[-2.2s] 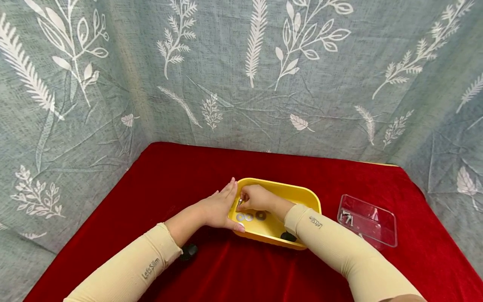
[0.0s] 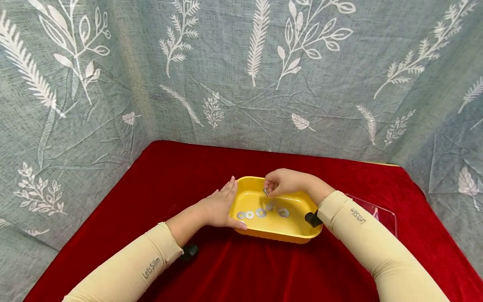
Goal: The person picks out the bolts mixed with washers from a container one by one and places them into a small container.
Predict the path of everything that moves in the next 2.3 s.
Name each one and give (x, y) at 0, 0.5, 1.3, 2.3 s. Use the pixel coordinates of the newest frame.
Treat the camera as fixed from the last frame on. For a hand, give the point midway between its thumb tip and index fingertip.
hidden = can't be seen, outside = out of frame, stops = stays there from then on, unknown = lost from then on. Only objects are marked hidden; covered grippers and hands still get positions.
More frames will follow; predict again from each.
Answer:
silver metal bolt: (266, 192) (283, 181) (353, 182) (371, 207)
right hand: (258, 193) (273, 182) (340, 184) (360, 209)

